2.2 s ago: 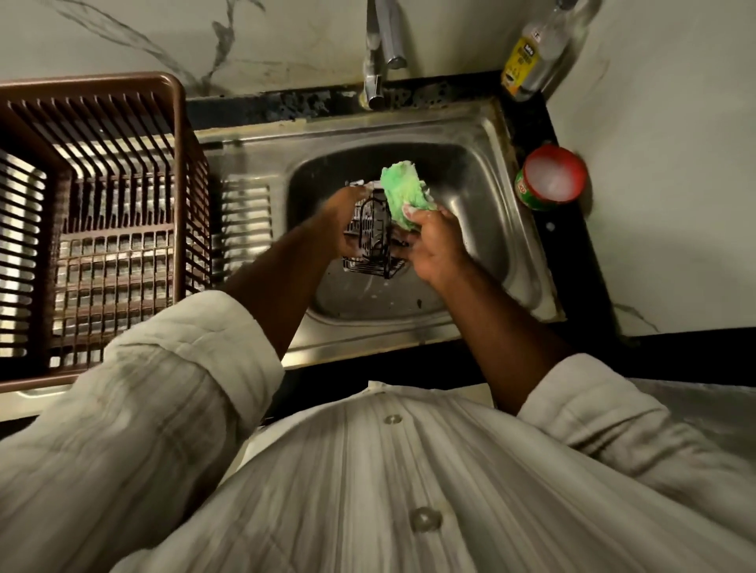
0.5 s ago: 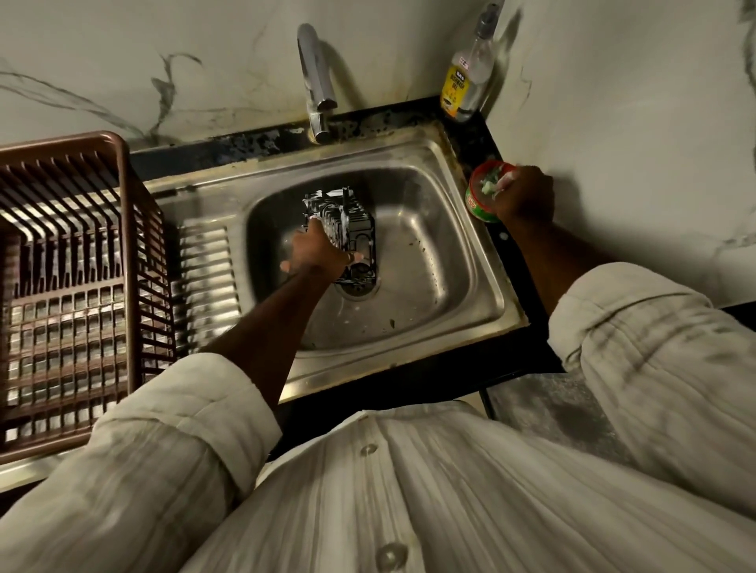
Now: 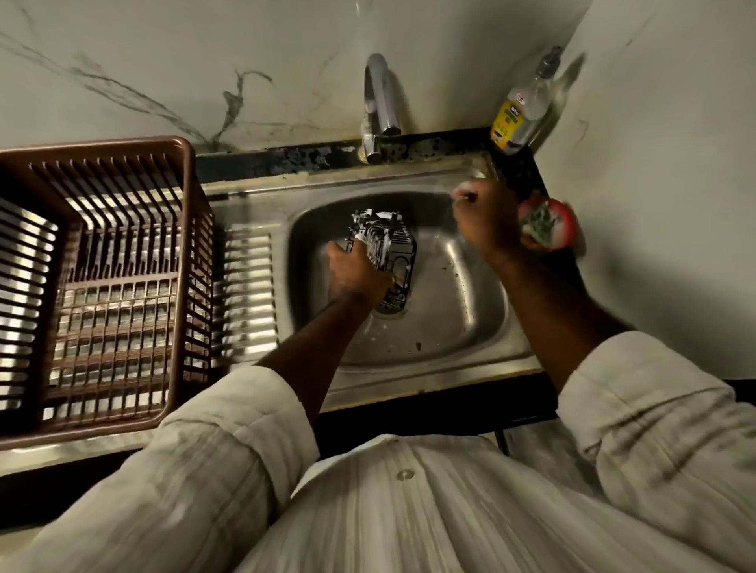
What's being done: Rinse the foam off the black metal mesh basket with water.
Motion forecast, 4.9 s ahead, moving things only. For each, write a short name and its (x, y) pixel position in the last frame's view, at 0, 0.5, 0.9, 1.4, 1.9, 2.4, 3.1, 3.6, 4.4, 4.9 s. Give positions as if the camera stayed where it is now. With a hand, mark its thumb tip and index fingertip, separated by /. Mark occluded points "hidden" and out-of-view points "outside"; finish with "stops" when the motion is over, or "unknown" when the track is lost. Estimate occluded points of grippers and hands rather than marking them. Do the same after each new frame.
black metal mesh basket: (384, 254) (382, 263) (384, 286) (380, 282) (393, 273) (403, 274) (402, 267) (406, 250) (419, 255) (407, 254)
left hand: (391, 278)/(364, 248) (379, 274)/(344, 238) (374, 263)/(345, 256) (368, 260)/(343, 253) (371, 254)/(364, 263) (366, 247)/(367, 262) (357, 249)/(361, 253) (345, 232)/(350, 234) (352, 232)/(363, 244) (338, 234)/(344, 239)
right hand: (463, 200)/(453, 197) (409, 199)/(397, 193) (391, 183)/(390, 159) (382, 173)/(379, 141) (386, 174)/(375, 139) (373, 206)/(373, 194) (364, 193)/(361, 188) (367, 187)/(355, 189) (371, 171)/(381, 193) (387, 194)/(357, 181)

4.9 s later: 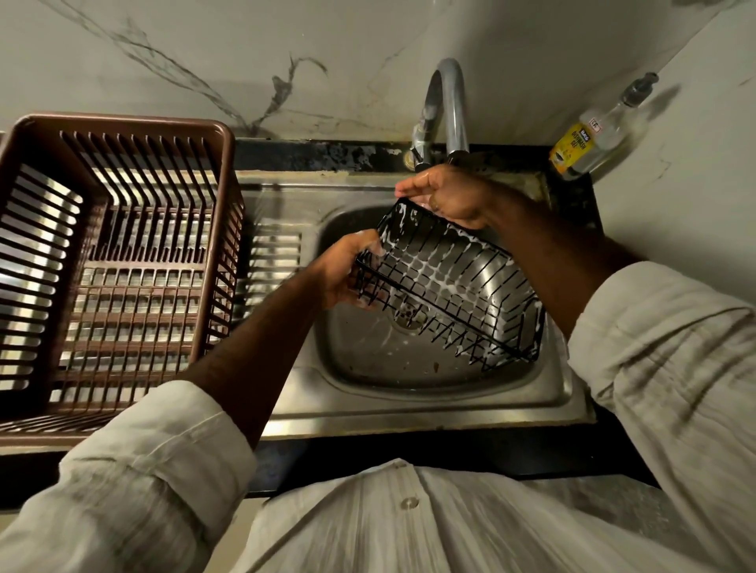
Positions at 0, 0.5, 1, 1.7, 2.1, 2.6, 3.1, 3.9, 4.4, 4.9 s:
black metal mesh basket: (449, 286) (442, 298) (446, 297) (458, 294) (475, 287) (480, 295) (479, 294) (474, 286) (467, 275) (452, 266)
left hand: (378, 253)/(383, 259) (379, 257)/(381, 263) (387, 256)/(386, 260) (385, 243)/(394, 245) (446, 187)/(434, 193) (452, 185)/(457, 174) (448, 170)/(444, 177) (442, 199)/(457, 187) (423, 192)/(436, 194) (393, 184)/(416, 197)
right hand: (434, 213)/(402, 193) (409, 174)/(415, 178) (424, 193)/(426, 169) (427, 205)/(419, 219) (482, 188)/(469, 226) (493, 198)/(486, 225) (494, 193)/(490, 222) (475, 186)/(474, 214) unknown

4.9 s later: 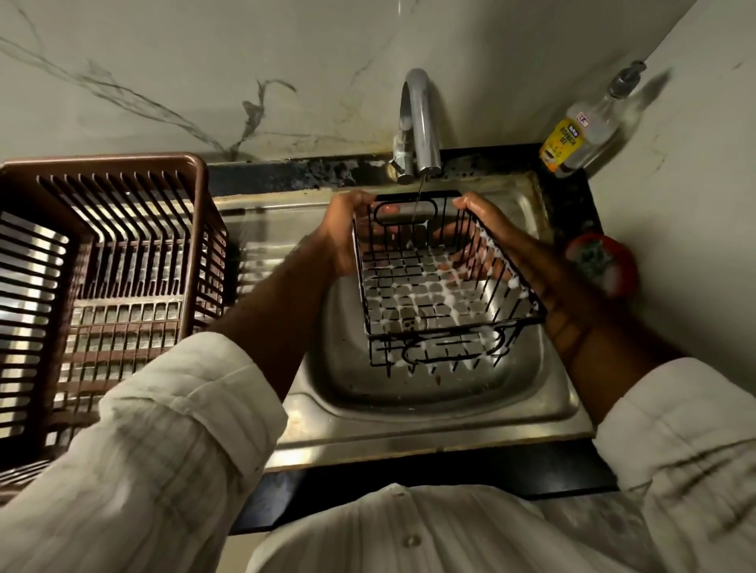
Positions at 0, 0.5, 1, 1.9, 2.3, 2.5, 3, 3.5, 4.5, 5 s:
black metal mesh basket: (439, 281) (415, 285) (411, 296) (437, 299) (449, 288) (448, 289) (453, 285) (459, 287) (448, 295) (450, 272)
left hand: (371, 202)/(396, 213) (348, 205)/(381, 210) (350, 208)/(364, 212) (409, 223)/(421, 218) (416, 192)/(433, 192) (410, 183)/(449, 223) (422, 208)/(432, 211) (430, 213)/(441, 215) (410, 166)/(453, 212) (420, 206)/(432, 208)
right hand: (449, 203)/(434, 239) (432, 205)/(411, 206) (424, 226)/(411, 217) (479, 197)/(466, 210) (504, 194)/(485, 201) (507, 189)/(490, 198) (500, 184)/(490, 194) (503, 185)/(490, 197) (503, 198)/(487, 206) (504, 179)/(494, 195)

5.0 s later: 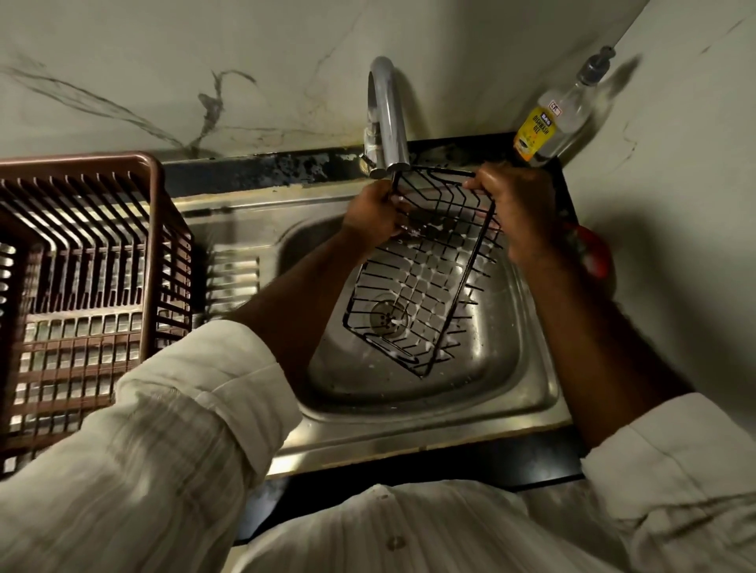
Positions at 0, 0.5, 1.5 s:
black metal mesh basket: (425, 269) (408, 287) (361, 269)
left hand: (392, 202)/(405, 203) (383, 191)/(404, 203) (310, 157)/(307, 177)
right hand: (476, 173)/(466, 189) (465, 186)/(455, 188) (394, 237)/(377, 206)

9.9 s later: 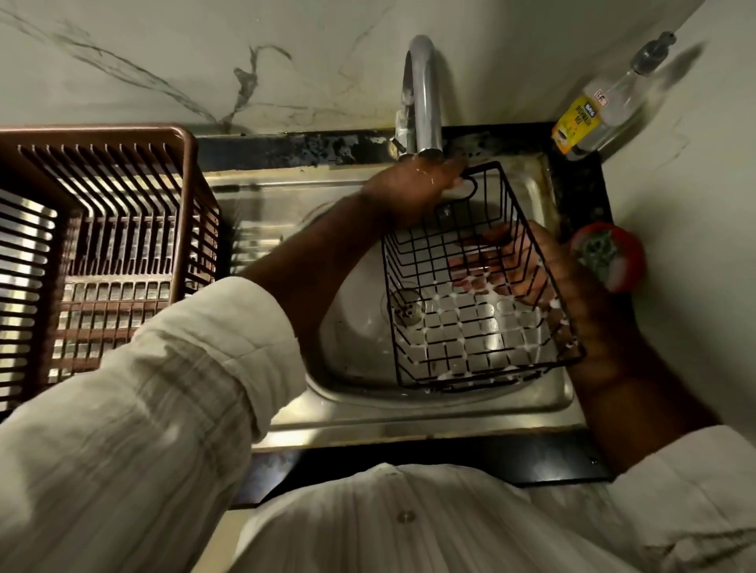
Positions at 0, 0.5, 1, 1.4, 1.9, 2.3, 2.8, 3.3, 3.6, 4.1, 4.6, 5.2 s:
black metal mesh basket: (472, 284) (468, 282) (440, 280) (418, 266) (406, 274) (385, 276) (387, 288) (375, 298) (374, 293) (383, 287) (419, 278) (442, 261)
left hand: (463, 179)/(459, 170) (449, 181)/(473, 152) (406, 187)/(420, 184) (371, 166)/(383, 202) (352, 165)/(375, 201) (330, 169)/(354, 199) (347, 170)/(372, 211) (344, 174)/(369, 214) (338, 168)/(357, 200) (341, 173)/(363, 206) (365, 153)/(398, 187) (413, 215)/(426, 198)

